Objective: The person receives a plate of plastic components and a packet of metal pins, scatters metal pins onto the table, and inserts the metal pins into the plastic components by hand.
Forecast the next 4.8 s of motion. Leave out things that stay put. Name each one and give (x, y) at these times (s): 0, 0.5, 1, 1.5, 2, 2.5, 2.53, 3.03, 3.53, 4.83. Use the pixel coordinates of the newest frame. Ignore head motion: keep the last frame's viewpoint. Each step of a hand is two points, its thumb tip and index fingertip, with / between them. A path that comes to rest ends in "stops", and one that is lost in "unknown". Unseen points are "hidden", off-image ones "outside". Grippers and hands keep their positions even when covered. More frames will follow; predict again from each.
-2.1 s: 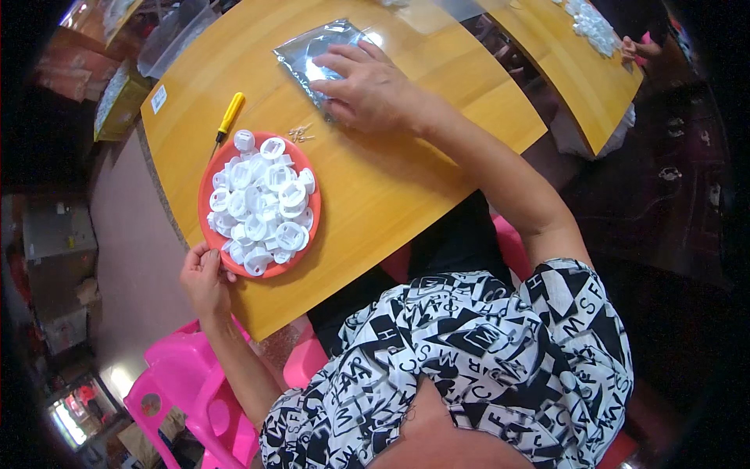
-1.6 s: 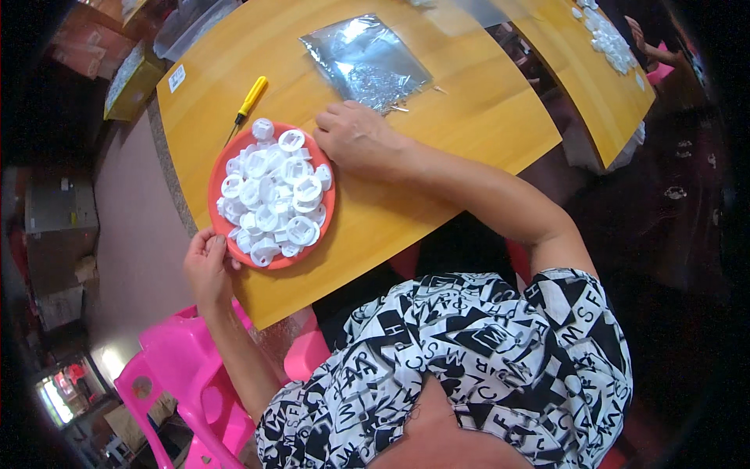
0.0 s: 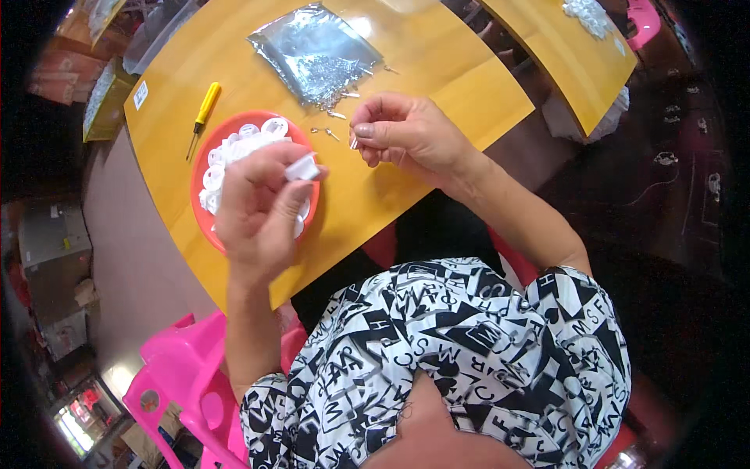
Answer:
white round plastic component: (302, 169) (342, 175) (343, 180) (344, 180) (344, 179) (344, 180) (343, 181) (344, 183) (336, 170) (346, 169)
small metal pin: (354, 140) (360, 161) (357, 162) (358, 162) (357, 162) (359, 161) (358, 162) (357, 162) (357, 169) (363, 170)
left hand: (304, 180)/(287, 173) (351, 188)/(338, 183) (360, 199)/(328, 171) (362, 202)/(328, 157) (363, 201)/(332, 155) (367, 200)/(329, 176) (367, 199)/(327, 176) (367, 198)/(335, 172) (309, 170)/(328, 151) (350, 188)/(339, 150)
right hand: (362, 128)/(358, 128) (375, 151)/(366, 148) (372, 155)/(361, 150) (374, 155)/(361, 146) (371, 154)/(360, 150) (369, 155)/(359, 151) (368, 155)/(359, 151) (371, 159)/(359, 148) (368, 169)/(361, 159) (380, 171)/(366, 162)

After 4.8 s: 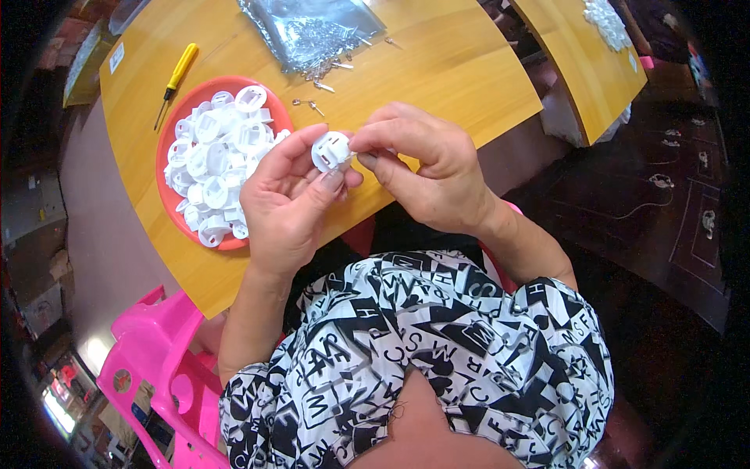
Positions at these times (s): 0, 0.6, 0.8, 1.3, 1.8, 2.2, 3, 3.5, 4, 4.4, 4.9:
white round plastic component: (332, 151) (328, 153) (329, 153) (328, 155) (338, 161) (342, 161) (342, 166) (337, 151) (313, 149) (334, 164) (341, 169)
small metal pin: (352, 155) (346, 154) (347, 154) (348, 160) (360, 167) (355, 171) (357, 171) (357, 149) (364, 143) (359, 156) (347, 162)
left hand: (334, 174)/(325, 128) (334, 173)/(320, 130) (335, 172)/(320, 129) (334, 185)/(316, 133) (335, 175)/(338, 136) (338, 177)/(344, 142) (327, 182)/(344, 142) (326, 164)/(336, 130) (293, 153)/(310, 118) (325, 166)/(339, 141) (337, 166)/(346, 156)
right hand: (371, 158)/(357, 146) (377, 165)/(354, 151) (378, 165)/(355, 152) (377, 167)/(362, 152) (383, 166)/(376, 158) (376, 172)/(368, 164) (361, 176)/(346, 162) (364, 156)/(355, 150) (376, 150)/(377, 158) (370, 161)/(367, 160) (366, 174)/(366, 168)

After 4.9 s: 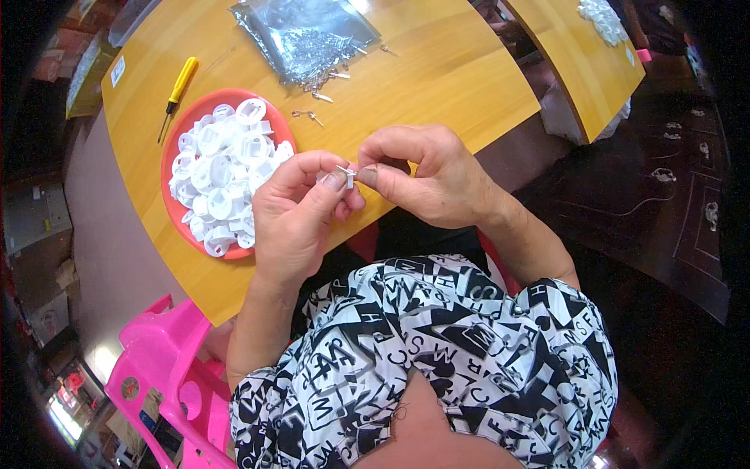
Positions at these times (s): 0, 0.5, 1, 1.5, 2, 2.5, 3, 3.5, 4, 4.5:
white round plastic component: (341, 178) (332, 177) (323, 176) (325, 182) (323, 176) (344, 165) (350, 167) (355, 170) stops
small metal pin: (347, 171) (353, 173) (350, 171) (355, 171) (351, 167) (366, 162) (368, 163) hidden hidden hidden
left hand: (337, 175)/(346, 165) (341, 177)/(341, 166) (339, 171)/(344, 162) (347, 174)/(350, 167) (336, 167)/(339, 158) (332, 172)/(341, 135) (331, 173)/(349, 141) (330, 167)/(361, 140) (330, 166)/(375, 148) (328, 166)/(368, 145)
right hand: (366, 182)/(365, 176) (367, 176)/(368, 177) (371, 176)/(355, 168) (368, 176)/(366, 169) (367, 175)/(357, 168) (382, 165)/(375, 167) (385, 167)/(377, 166) (383, 163)/(376, 167) (381, 161)/(373, 165) (392, 151)/(385, 153)

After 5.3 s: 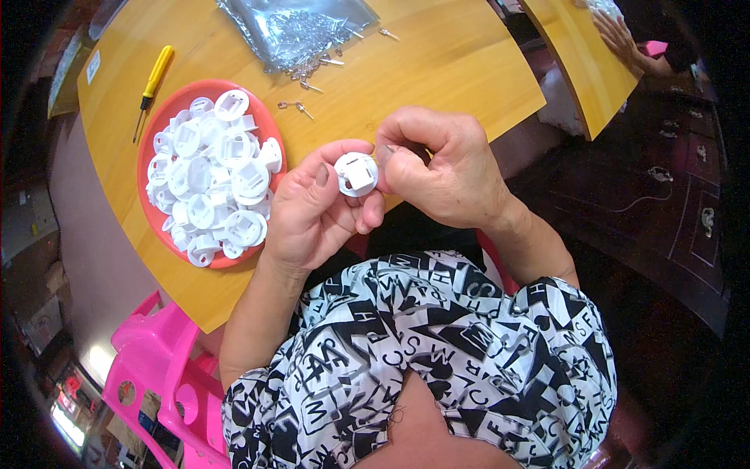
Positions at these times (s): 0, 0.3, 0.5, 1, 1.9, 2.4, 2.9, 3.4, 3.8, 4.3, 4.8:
left hand: (319, 167)/(365, 144) (323, 175)/(365, 147) (327, 169)/(365, 143) (327, 169)/(365, 143) (340, 177)/(360, 138) (339, 174)/(357, 134) (333, 173)/(359, 140) (336, 174)/(362, 141) (327, 169)/(369, 145) (332, 171)/(369, 145) (342, 177)/(360, 137)
right hand: (392, 155)/(383, 157) (391, 164)/(385, 167) (388, 175)/(381, 174) (389, 168)/(384, 171) (389, 167)/(390, 165) (389, 169)/(392, 164) (386, 168)/(388, 165) (388, 172)/(387, 165) (396, 168)/(388, 173) (394, 172)/(388, 172) (395, 169)/(395, 165)

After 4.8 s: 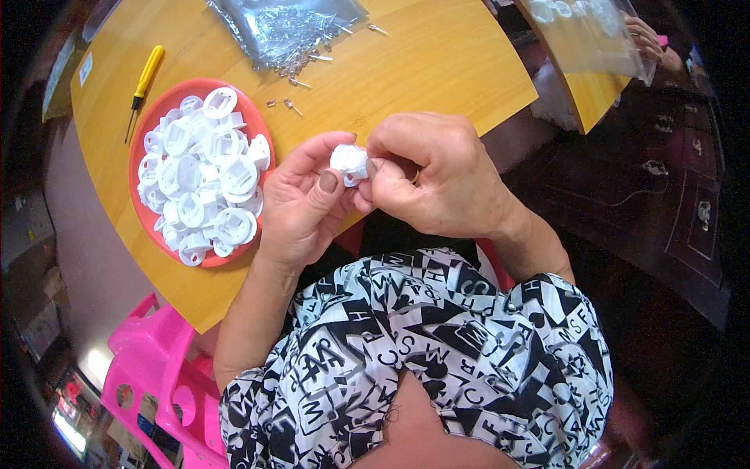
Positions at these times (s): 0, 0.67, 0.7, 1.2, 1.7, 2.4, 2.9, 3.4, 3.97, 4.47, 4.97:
white round plastic component: (349, 164) (355, 170) (362, 175) (389, 206) (386, 200) (379, 199) (355, 176) (348, 167) stops
small metal pin: hidden hidden hidden hidden hidden (281, 75) (372, 118) (374, 148) (371, 158) (368, 170) (366, 168)
left hand: (331, 173)/(349, 132) (335, 177)/(360, 143) (339, 182)/(365, 147) (372, 214)/(397, 180) (368, 209)/(394, 174) (362, 207)/(389, 174) (325, 177)/(364, 147) (313, 167)/(356, 136) (312, 168)/(356, 134) (317, 170)/(358, 138) (319, 168)/(360, 138)
right hand: (385, 164)/(384, 160) (381, 144)/(380, 145) (382, 139)/(380, 139) (331, 85)/(330, 80) (281, 107)/(282, 99) (287, 69)/(284, 75) (382, 104)/(364, 106) (389, 143)/(372, 132) (388, 156)/(375, 146) (386, 173)/(376, 163) (387, 174)/(379, 164)

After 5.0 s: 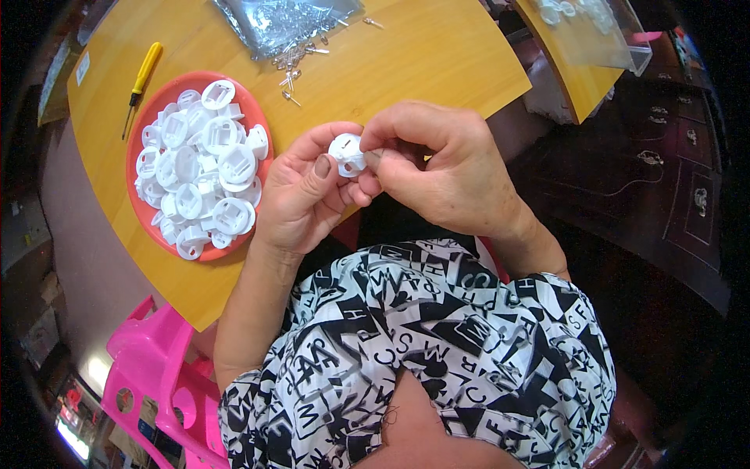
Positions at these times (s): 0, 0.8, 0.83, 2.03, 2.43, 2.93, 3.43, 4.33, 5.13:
small metal pin: (363, 154) (359, 147) (358, 148) (365, 160) (366, 154) hidden hidden (366, 171) hidden
left hand: (317, 155)/(356, 126) (312, 153)/(357, 129) (313, 153)/(357, 129) (332, 159)/(357, 126) (335, 160)/(358, 126) (332, 159)/(366, 132) (335, 157)/(361, 131) (336, 176)/(354, 130) (368, 187)/(345, 137)
right hand: (385, 159)/(377, 149) (374, 158)/(370, 154) (374, 158)/(370, 154) (384, 164)/(374, 153) (384, 161)/(375, 150) (378, 176)/(383, 155) (375, 174)/(382, 155) stops

